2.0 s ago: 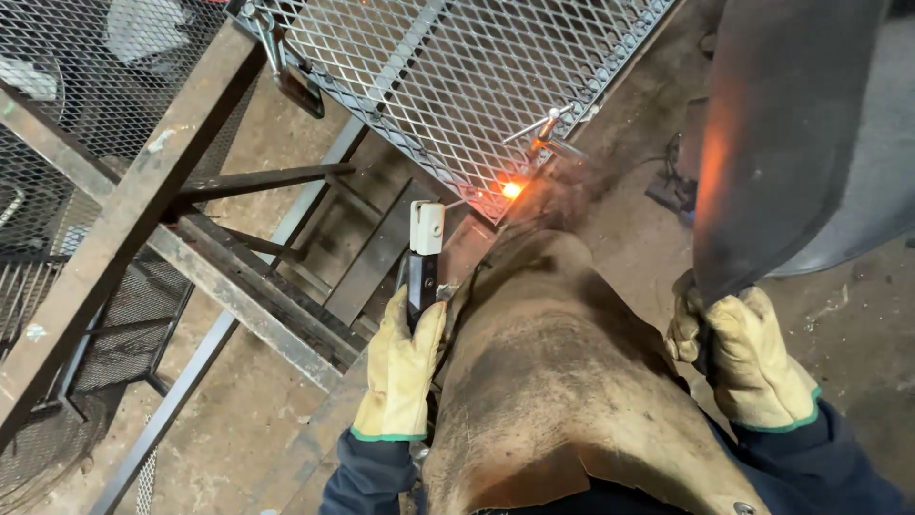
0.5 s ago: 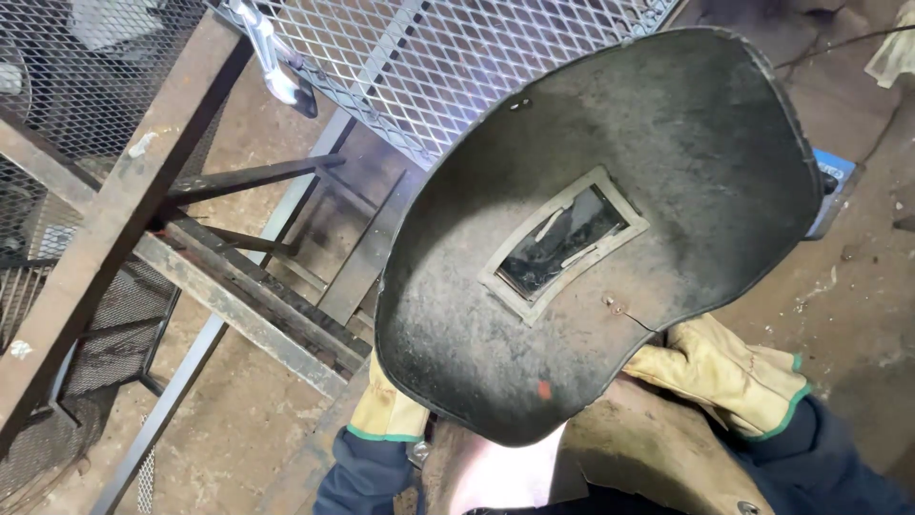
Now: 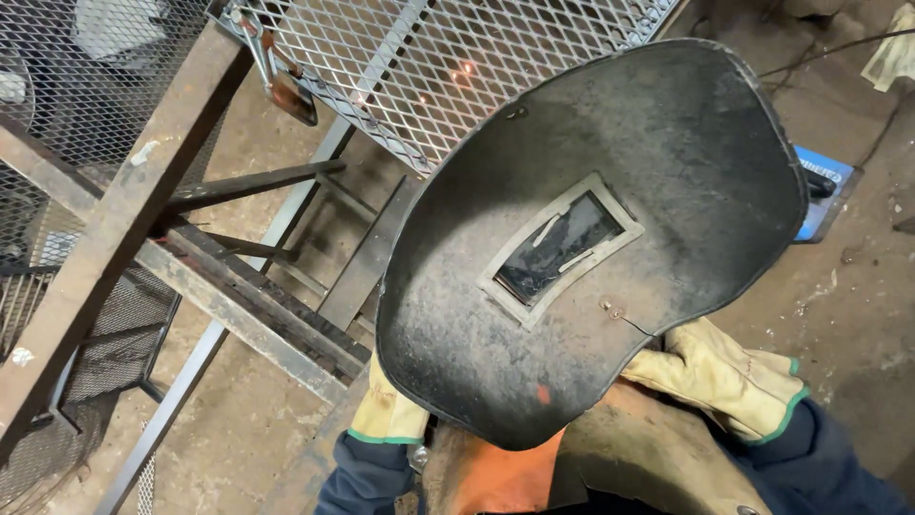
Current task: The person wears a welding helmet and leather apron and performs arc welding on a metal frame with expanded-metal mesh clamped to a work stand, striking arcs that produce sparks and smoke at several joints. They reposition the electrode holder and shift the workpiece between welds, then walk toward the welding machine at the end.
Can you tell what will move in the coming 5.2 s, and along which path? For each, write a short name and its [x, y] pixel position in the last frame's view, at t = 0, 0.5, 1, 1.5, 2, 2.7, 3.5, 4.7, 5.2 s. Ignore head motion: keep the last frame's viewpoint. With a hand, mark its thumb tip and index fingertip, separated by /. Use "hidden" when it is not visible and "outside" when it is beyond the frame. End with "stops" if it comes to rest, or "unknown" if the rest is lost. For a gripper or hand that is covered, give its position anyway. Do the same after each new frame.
handheld welding shield: [579, 243] [582, 244] [583, 245] [818, 150] [861, 139] outside outside outside outside
black and white electrode holder: hidden hidden hidden [383, 285] [370, 292] [366, 279] [357, 295] [569, 281] [574, 262]
left hand: [422, 273]/[408, 260] [422, 262]/[409, 254] [456, 320]/[437, 310] [432, 319]/[421, 317] [412, 305]/[408, 306] [411, 281]/[414, 295] [400, 287]/[400, 297] [630, 276]/[588, 293] [629, 260]/[591, 275]
right hand: [611, 361]/[594, 320] [614, 364]/[601, 328] [616, 367]/[600, 327] [695, 330]/[685, 334] [736, 270]/[718, 275] [700, 2]/[693, 21] outside/[637, 4] outside/[671, 19] [712, 44]/[708, 65]

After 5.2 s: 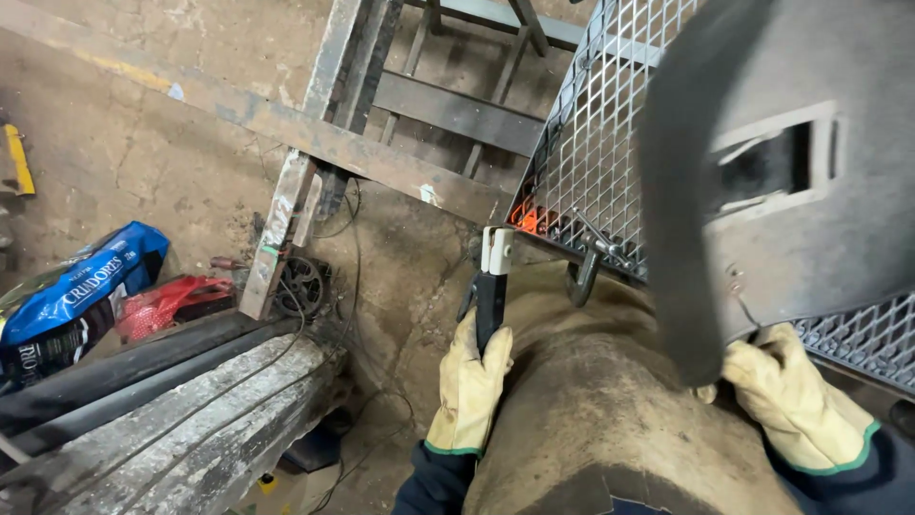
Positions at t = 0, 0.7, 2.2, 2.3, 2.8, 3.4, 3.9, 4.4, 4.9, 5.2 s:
handheld welding shield: [772, 186] [618, 274] [612, 269] [608, 273] outside outside outside [911, 179] outside outside
black and white electrode holder: [492, 286] hidden hidden hidden [419, 310] [463, 321] [466, 305] stops
left hand: [505, 331]/[485, 305] [504, 359]/[487, 341] [487, 410]/[467, 401] [480, 396]/[462, 388] [467, 331]/[459, 331] [503, 344]/[503, 352] [502, 333]/[499, 331] [508, 328]/[507, 339] [505, 330]/[498, 333] [503, 328]/[498, 327]
right hand: [720, 354]/[701, 358] [646, 387]/[650, 377] [642, 379]/[639, 365] [651, 380]/[647, 362] [875, 288]/[853, 303] [879, 278]/[864, 271] [879, 279]/[867, 274] [882, 278]/[862, 282] [878, 274]/[860, 277] [872, 273]/[856, 272]

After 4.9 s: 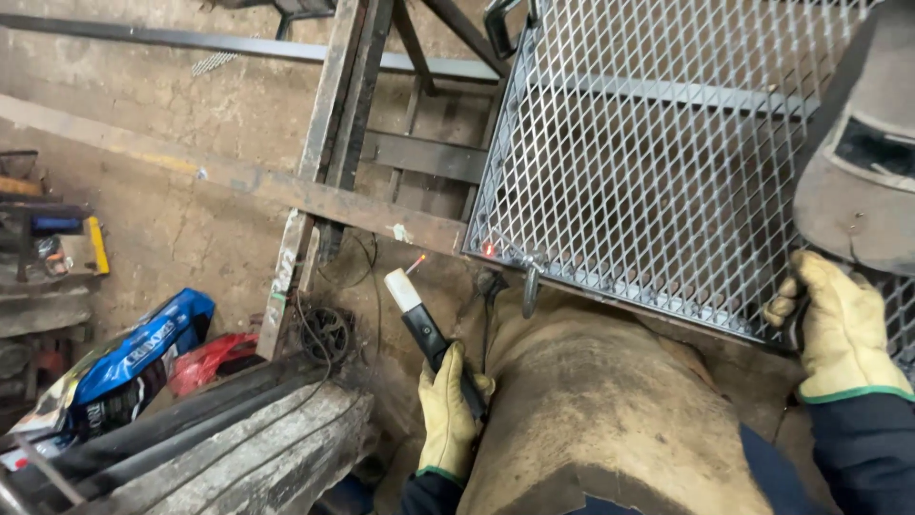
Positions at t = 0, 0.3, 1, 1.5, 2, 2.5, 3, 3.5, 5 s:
handheld welding shield: [865, 157] [882, 141] [854, 148] [859, 146] [865, 143] [873, 139] stops
black and white electrode holder: [420, 322] [418, 320] [415, 309] [363, 303] [293, 312] [349, 295] [506, 426] [537, 412] [487, 371]
left hand: [457, 344]/[455, 348] [455, 342]/[454, 342] [449, 337]/[452, 346] [389, 334]/[392, 334] [317, 342]/[324, 340] [373, 337]/[378, 320] [491, 469]/[490, 431] [502, 435]/[504, 396] [484, 360]/[493, 349]

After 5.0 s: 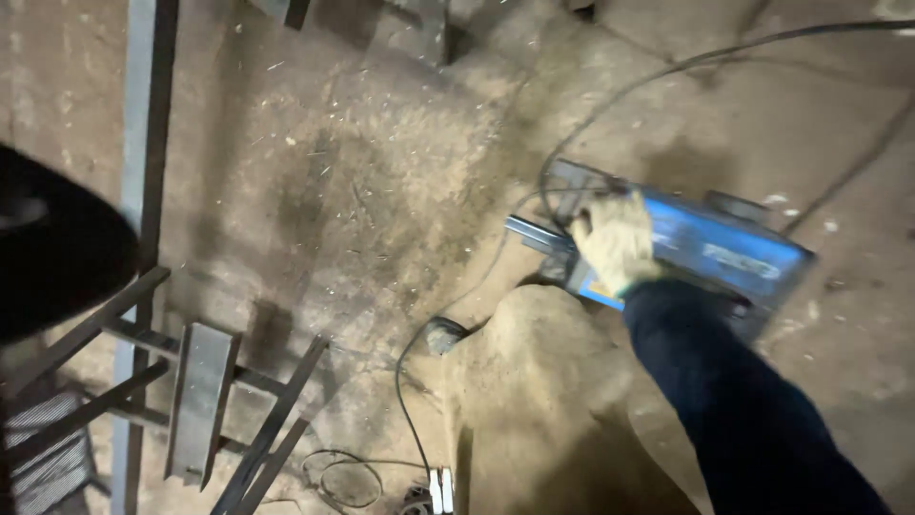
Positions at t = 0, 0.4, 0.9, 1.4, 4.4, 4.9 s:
black and white electrode holder: [440, 494] [463, 510] outside outside hidden [430, 337]
blue welding machine: [683, 257] [683, 257] [683, 257] [683, 257] [723, 251] [747, 254]
left hand: [424, 494]/[411, 479] [468, 471]/[462, 455] outside outside unknown
right hand: [579, 223]/[589, 208] [676, 469]/[692, 459] outside outside [557, 192]/[577, 200] [617, 218]/[633, 225]

